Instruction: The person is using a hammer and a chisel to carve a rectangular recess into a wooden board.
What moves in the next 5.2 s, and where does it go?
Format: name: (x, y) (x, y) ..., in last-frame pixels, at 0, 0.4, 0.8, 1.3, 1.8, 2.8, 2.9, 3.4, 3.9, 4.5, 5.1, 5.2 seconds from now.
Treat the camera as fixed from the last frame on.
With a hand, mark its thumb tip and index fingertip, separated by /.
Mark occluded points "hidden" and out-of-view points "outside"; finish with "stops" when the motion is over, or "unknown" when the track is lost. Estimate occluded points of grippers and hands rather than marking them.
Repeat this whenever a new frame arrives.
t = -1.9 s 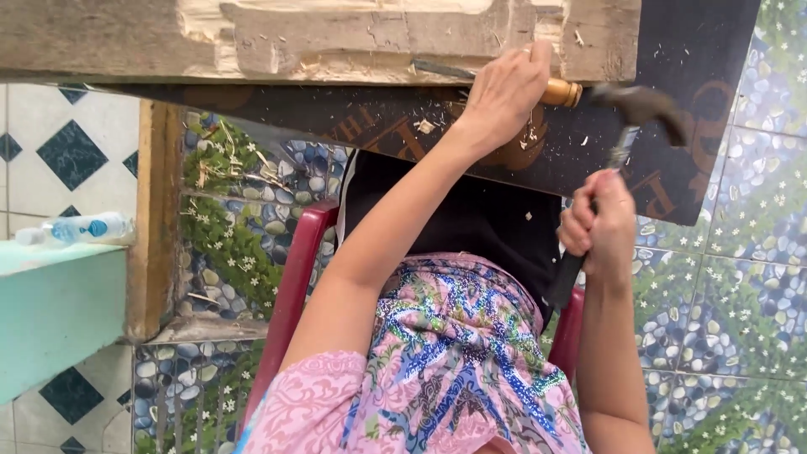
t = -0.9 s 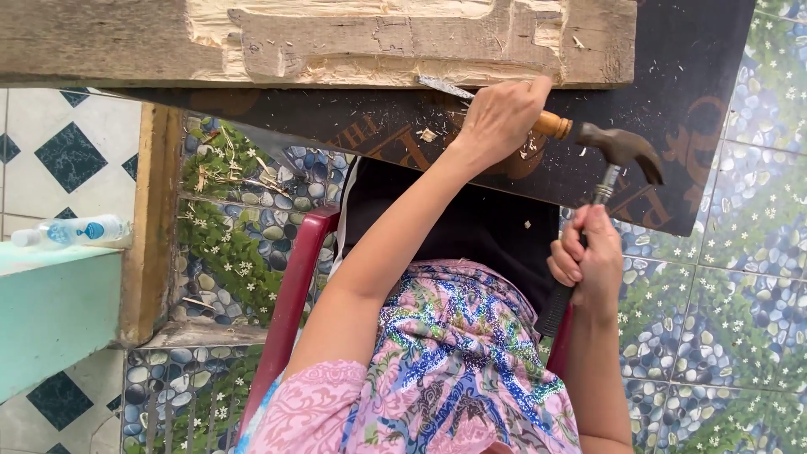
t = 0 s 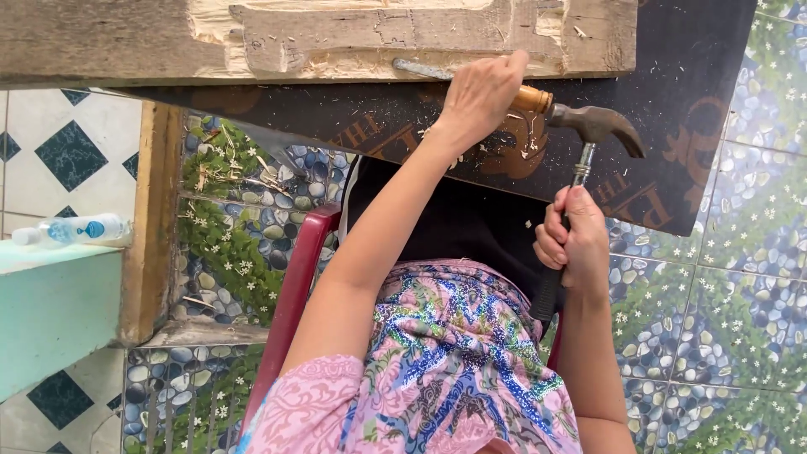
claw hammer with black grip: (583, 170) (598, 173) (664, 208) (673, 219) (678, 229) (611, 214) stops
chisel with wooden handle: (474, 83) (476, 113) (285, 18) (338, 60) (428, 134) (412, 207) (419, 204) (458, 177) (460, 146) (449, 149) (458, 154) (457, 155)
long carved wooden board: (330, 38) (330, 38) (324, 35) (360, 73) (372, 72) stops
left hand: (518, 70)/(511, 80) (510, 110)/(508, 93) (381, 61)/(352, 6) (418, 105)/(407, 43) (481, 150)/(476, 139) (452, 227)/(453, 214) (460, 221)/(458, 213) (517, 200)/(500, 190) (495, 159)/(500, 162) (488, 163)/(490, 161) (508, 185)/(504, 169) (518, 197)/(504, 169)
right hand: (576, 187)/(561, 208) (591, 191)/(572, 211) (653, 219)/(628, 234) (661, 231)/(633, 246) (666, 241)/(635, 253) (602, 225)/(584, 238) stops

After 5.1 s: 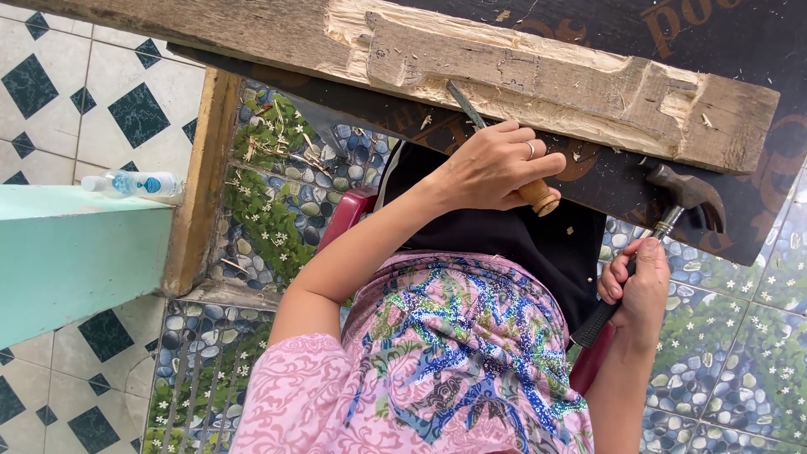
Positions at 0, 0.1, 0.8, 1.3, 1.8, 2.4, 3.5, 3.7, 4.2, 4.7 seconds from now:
claw hammer with black grip: (662, 228) (661, 228) (692, 242) (678, 227) (697, 235) (687, 220) (687, 211) (663, 204) (675, 210) (702, 235)
chisel with wooden handle: (503, 146) (502, 148) (530, 118) (530, 116) (541, 112) (537, 105) (530, 101) (525, 100) (520, 110) (548, 120)
left hand: (552, 185)/(550, 167) (561, 199)/(551, 168) (596, 132)/(578, 127) (586, 106)/(583, 112) (593, 98)/(587, 116) (584, 92)/(583, 110) (569, 81)/(576, 91) (563, 81)/(568, 92) (567, 94)/(565, 102) (596, 107)/(593, 118)
right hand: (651, 237)/(629, 252) (651, 237)/(629, 253) (675, 249)/(649, 266) (648, 237)/(623, 251) (678, 248)/(650, 262) (652, 230)/(627, 246) (666, 228)/(636, 244) (638, 221)/(617, 238) (652, 224)/(626, 241) (681, 251)/(650, 265)

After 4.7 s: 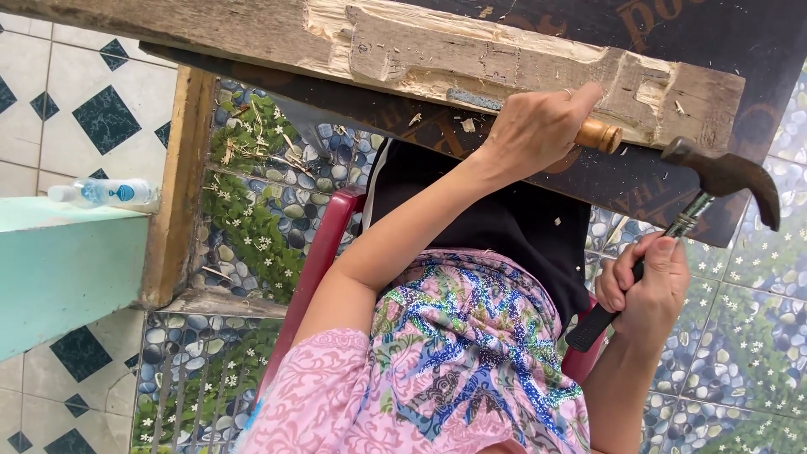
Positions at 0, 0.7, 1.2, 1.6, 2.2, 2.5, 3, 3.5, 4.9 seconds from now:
claw hammer with black grip: (683, 222) (635, 203) (633, 205) (648, 212) (636, 195) (688, 220) (703, 234) (687, 221) (666, 188)
chisel with wooden handle: (533, 116) (523, 117) (523, 116) (510, 118) (494, 104) (534, 122) (535, 102) (533, 99) (514, 93)
left hand: (579, 102)/(576, 113) (561, 103)/(564, 118) (556, 101)/(557, 114) (551, 107)/(545, 119) (523, 86)/(526, 100) (581, 120)/(575, 112) (575, 83)/(575, 103) (563, 83)/(568, 98) (549, 85)/(547, 92)
right hand: (664, 238)/(636, 253) (619, 219)/(604, 243) (623, 218)/(607, 236) (623, 217)/(604, 233) (615, 209)/(593, 227) (665, 236)/(639, 251) (685, 252)/(651, 266) (664, 227)/(632, 238) (634, 198)/(606, 214)

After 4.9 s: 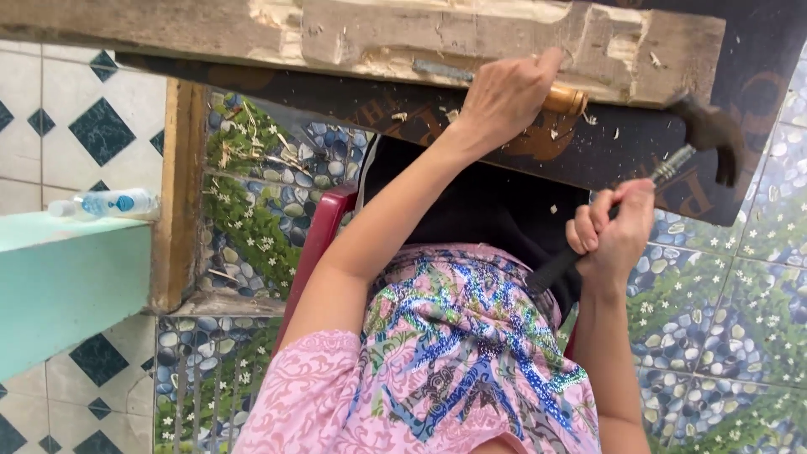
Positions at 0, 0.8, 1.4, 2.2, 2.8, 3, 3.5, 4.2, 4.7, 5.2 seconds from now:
claw hammer with black grip: (661, 174) (659, 209) (637, 221) (591, 216) (590, 212) (589, 210) (590, 207) stops
chisel with wooden handle: (501, 83) (312, 4) (334, 14) (430, 15) (430, 17) (429, 17) (430, 18) (417, 85) (569, 132) (586, 108)
long carved wooden board: (357, 34) (371, 33) (386, 50) (434, 41) (429, 40) (428, 39) (427, 38) stops
left hand: (536, 72)/(535, 79) (401, 56)/outside (414, 79)/(405, 22) (504, 73)/outside (509, 71)/outside (508, 71)/outside (510, 72)/outside (495, 101)/(487, 87) (604, 170)/(619, 144) (649, 120)/(646, 108)
right hand: (628, 186)/(601, 204) (645, 221)/(623, 243) (626, 227)/(604, 248) (586, 222)/(566, 241) (587, 216)/(566, 236) (586, 215)/(566, 234) (587, 214)/(566, 233) stops

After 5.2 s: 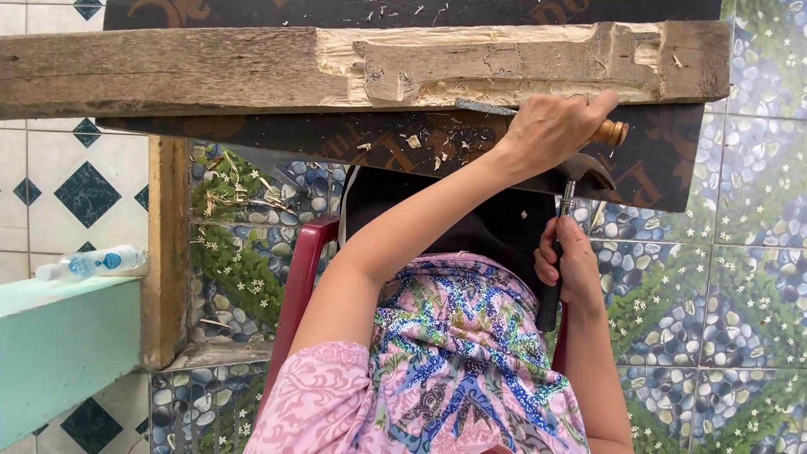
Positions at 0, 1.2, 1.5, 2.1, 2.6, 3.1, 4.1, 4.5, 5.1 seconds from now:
claw hammer with black grip: (565, 208) (564, 208) (603, 212) (690, 186) (687, 192) (710, 198) (599, 202) (600, 201) (667, 180)
chisel with wooden handle: (541, 119) (534, 115) (533, 115) (518, 108) (537, 104) (537, 98) (527, 92) (525, 97) (521, 105)
left hand: (598, 124)/(593, 113) (580, 134)/(575, 105) (573, 118)/(567, 107) (557, 94)/(545, 102) (573, 103)/(566, 97) (574, 101)/(565, 89) (595, 101)/(573, 73) (587, 113)/(566, 85) (553, 87)/(543, 100)
right hand: (563, 219)/(546, 232) (559, 218)/(545, 235) (601, 221)/(583, 237) (680, 196)/(648, 208) (685, 204)/(652, 218) (705, 212)/(671, 222) (593, 208)/(575, 225) (596, 208)/(579, 222) (653, 188)/(626, 204)

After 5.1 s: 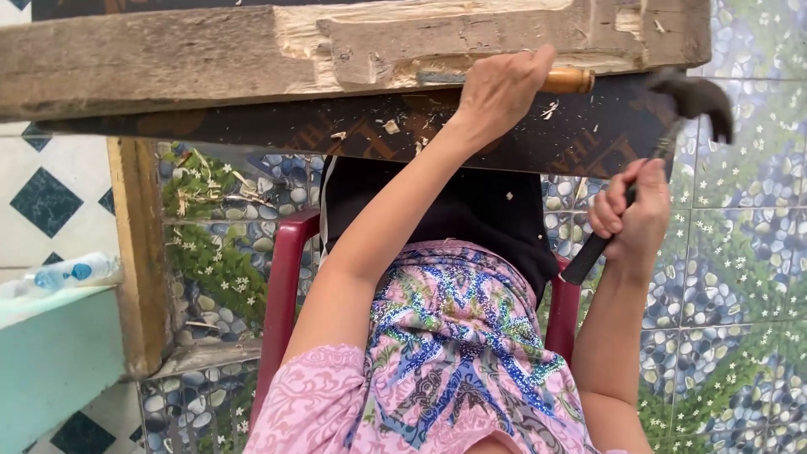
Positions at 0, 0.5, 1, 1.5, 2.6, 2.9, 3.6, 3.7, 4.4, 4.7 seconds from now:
claw hammer with black grip: (659, 151) (677, 157) (630, 134) (674, 133) (672, 156) (683, 156) (670, 149) (632, 147) stops
chisel with wooden handle: (506, 79) (523, 76) (515, 73) (509, 71) (511, 74) (510, 73) (506, 77) (503, 86) (492, 85) (489, 83)
left hand: (538, 58)/(528, 72) (584, 85)/(553, 66) (559, 73)/(543, 59) (558, 83)/(537, 64) (576, 79)/(541, 58) (570, 84)/(539, 60) (555, 84)/(536, 69) (549, 81)/(532, 71) (515, 64)/(513, 73) (512, 60)/(511, 68)
right hand: (645, 160)/(618, 179) (671, 172)/(642, 190) (633, 151)/(609, 172) (645, 149)/(622, 168) (669, 170)/(636, 187) (674, 170)/(643, 186) (648, 161)/(622, 179) (614, 162)/(597, 180) (618, 157)/(596, 175) (614, 156)/(592, 174)

